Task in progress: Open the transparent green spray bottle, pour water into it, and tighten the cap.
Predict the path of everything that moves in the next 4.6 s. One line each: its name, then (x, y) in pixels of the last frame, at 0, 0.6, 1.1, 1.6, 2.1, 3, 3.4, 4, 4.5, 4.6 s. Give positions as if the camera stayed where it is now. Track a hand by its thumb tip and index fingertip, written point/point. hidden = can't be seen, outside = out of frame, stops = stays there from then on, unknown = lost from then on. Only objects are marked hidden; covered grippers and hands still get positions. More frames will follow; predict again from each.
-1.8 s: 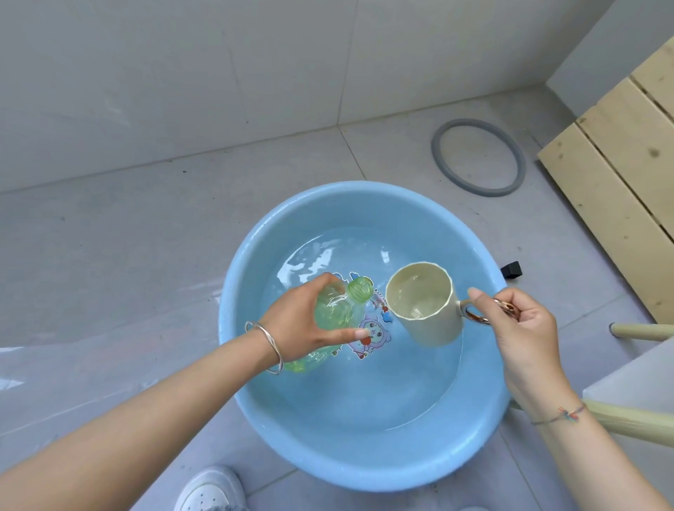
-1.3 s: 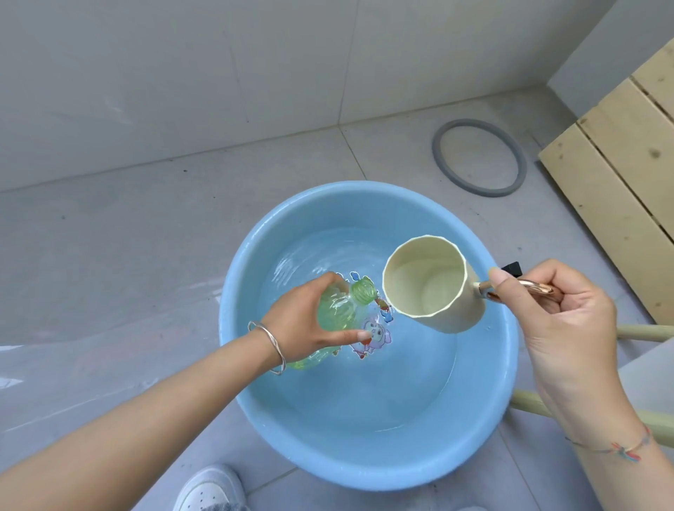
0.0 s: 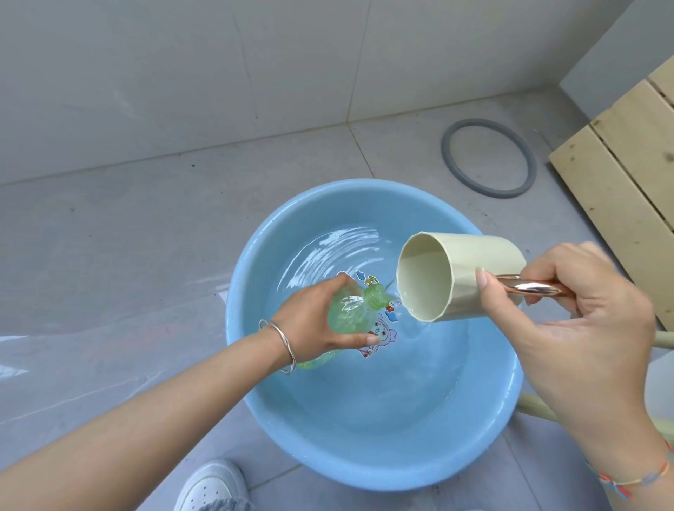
cream mug with metal ring handle: (458, 276) (460, 269) (445, 265) (451, 278) (439, 330) (440, 304) (447, 280) (450, 276) (456, 274) (457, 272)
right hand: (488, 270)/(524, 305) (477, 270)/(513, 301) (448, 273)/(479, 307) (487, 261)/(517, 292) (447, 314)/(473, 329) (482, 287)/(509, 315) (507, 265)/(535, 299) (488, 270)/(523, 299) (485, 266)/(525, 301) (484, 265)/(524, 300)

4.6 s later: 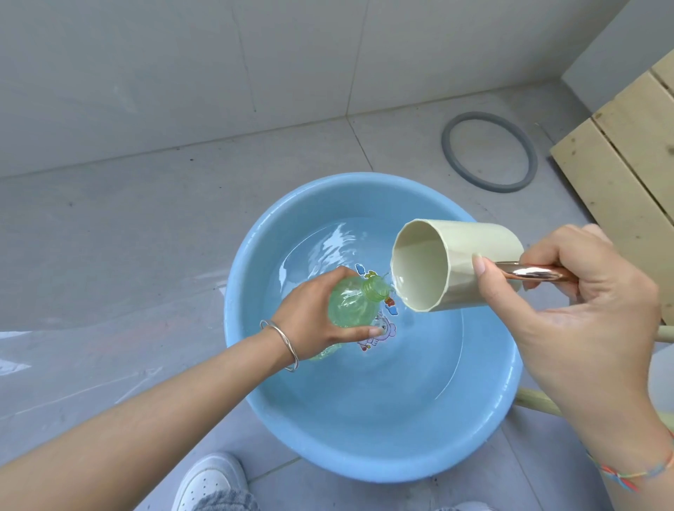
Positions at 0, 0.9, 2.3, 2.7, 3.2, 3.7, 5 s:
transparent light green textured bottle: (348, 309) (348, 308) (533, 282) hidden hidden hidden hidden
cream mug with metal ring handle: (455, 264) (450, 263) outside hidden hidden hidden hidden
left hand: (385, 331)/(363, 284) (383, 329)/(364, 280) (636, 301)/(601, 194) unknown
right hand: (482, 257)/(522, 291) (467, 260)/(506, 291) outside unknown

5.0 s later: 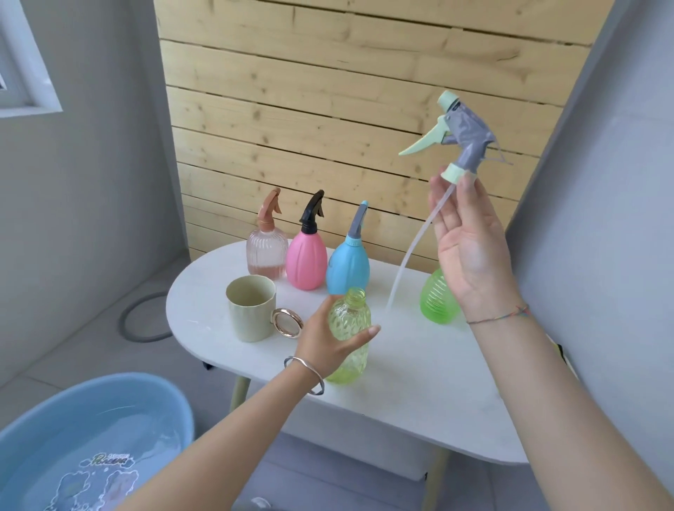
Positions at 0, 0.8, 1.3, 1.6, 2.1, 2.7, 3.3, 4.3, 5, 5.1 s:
transparent light green textured bottle: (349, 338) (344, 339) (341, 343) (343, 344) (351, 344) (351, 344) (352, 345) (352, 347) (366, 334) (382, 308)
gray and mint spray head: (463, 134) (361, 217) (351, 272) (353, 270) (361, 270) (364, 273) (365, 269) (369, 274) (395, 257) (409, 234)
left hand: (379, 327)/(354, 304) (376, 333)/(351, 305) (364, 346)/(350, 304) (371, 346)/(351, 309) (373, 352)/(351, 307) (376, 351)/(351, 302) (375, 350)/(352, 300) (378, 352)/(349, 296) (367, 332)/(350, 289) (360, 299)/(343, 269)
right hand: (460, 182)/(457, 171) (358, 252)/(356, 238) (348, 305)/(345, 284) (342, 305)/(348, 289) (347, 302)/(360, 287) (355, 307)/(356, 286) (352, 298)/(360, 289) (356, 302)/(355, 282) (372, 285)/(381, 265) (387, 264)/(396, 245)

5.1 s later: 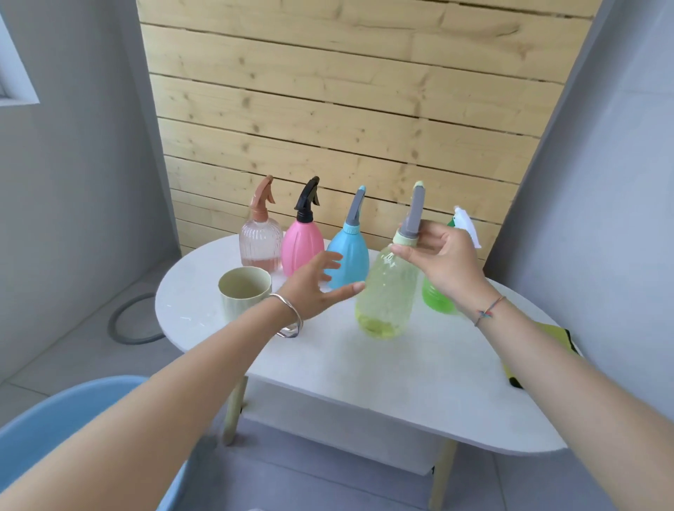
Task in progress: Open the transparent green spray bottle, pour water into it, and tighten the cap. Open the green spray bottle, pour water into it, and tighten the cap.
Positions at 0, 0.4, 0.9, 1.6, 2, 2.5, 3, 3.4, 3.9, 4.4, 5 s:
transparent light green textured bottle: (388, 292) (402, 264) (390, 265) stops
gray and mint spray head: (412, 215) (421, 199) (403, 205) stops
bright green ribbed bottle: (438, 295) (438, 295) (438, 295) (438, 295) (445, 290) (407, 322) (391, 315) (391, 309) (373, 314) (363, 316) (342, 336)
white spray head with green trigger: (464, 225) (464, 225) (464, 225) (464, 225) (465, 237) (439, 233) (427, 202) (424, 199) (398, 201) (386, 214) (423, 187)
left hand: (361, 287)/(342, 257) (373, 253)/(347, 219) (373, 259)/(343, 224) (383, 272)/(356, 244) (419, 301)/(382, 255) (424, 345)/(392, 294) (394, 279)/(393, 271) (397, 269)/(380, 257) (380, 254)/(375, 269) (380, 267)/(374, 270) (361, 287)/(363, 294)
right hand: (389, 247)/(398, 228) (404, 228)/(410, 215) (390, 233)/(395, 219) (446, 250)/(472, 239) (442, 257)/(451, 252) (421, 262)/(410, 261) (415, 230)/(395, 227) (411, 226)/(399, 219) (394, 231)/(375, 229) (387, 236)/(369, 237) (428, 201)/(427, 196)

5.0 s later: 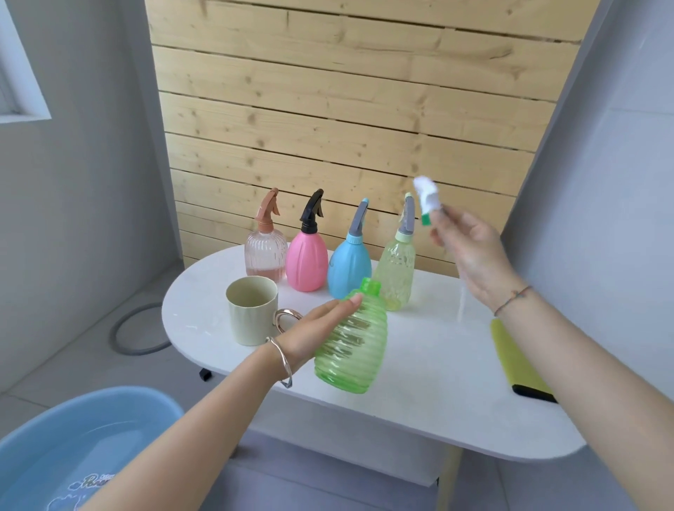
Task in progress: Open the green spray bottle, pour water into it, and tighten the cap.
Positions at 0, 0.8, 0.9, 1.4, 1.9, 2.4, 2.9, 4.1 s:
cream mug with metal ring handle: (253, 310) (253, 310) (253, 310) (253, 310) (85, 344) (92, 447) (119, 452) (76, 437)
bright green ribbed bottle: (352, 340) (306, 353) (297, 358) (184, 375) (5, 450) outside (4, 503) outside
white spray head with green trigger: (427, 198) (365, 335) (365, 336) (365, 336) hidden hidden hidden hidden
left hand: (368, 294)/(369, 302) (312, 314)/(325, 321) (304, 316)/(316, 324) (187, 350)/(197, 349) (22, 416)/(17, 415) outside (16, 475)/(6, 477) (27, 499)/(16, 482)
right hand: (431, 212)/(430, 207) (368, 336)/(375, 336) (366, 319)/(378, 323) (281, 312)/(275, 326) (133, 319)/(131, 341) (95, 421)/(106, 435) (109, 432)/(131, 435) (86, 407)/(119, 408)

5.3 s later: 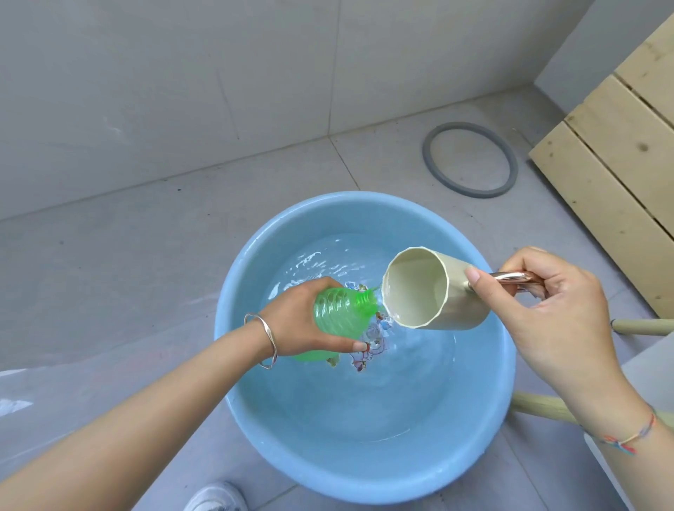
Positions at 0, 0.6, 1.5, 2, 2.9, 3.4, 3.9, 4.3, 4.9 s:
cream mug with metal ring handle: (434, 289) (439, 283) (441, 269) (436, 262) (422, 316) (410, 336) (415, 322) (427, 289) (432, 288)
bright green ribbed bottle: (336, 319) (339, 322) (338, 324) (340, 325) (326, 319) (321, 319) (320, 319) (331, 321) (335, 324)
left hand: (365, 347)/(348, 291) (368, 348)/(350, 294) (368, 345)/(351, 293) (369, 345)/(352, 293) (360, 333)/(335, 287) (357, 328)/(330, 286) (354, 332)/(333, 291) (361, 340)/(343, 293) (367, 345)/(349, 293)
right hand: (467, 272)/(497, 298) (468, 265)/(502, 293) (457, 260)/(494, 285) (446, 261)/(479, 282) (424, 300)/(448, 312) (400, 317)/(432, 330) (451, 304)/(481, 332) (479, 274)/(508, 308) (471, 276)/(501, 306)

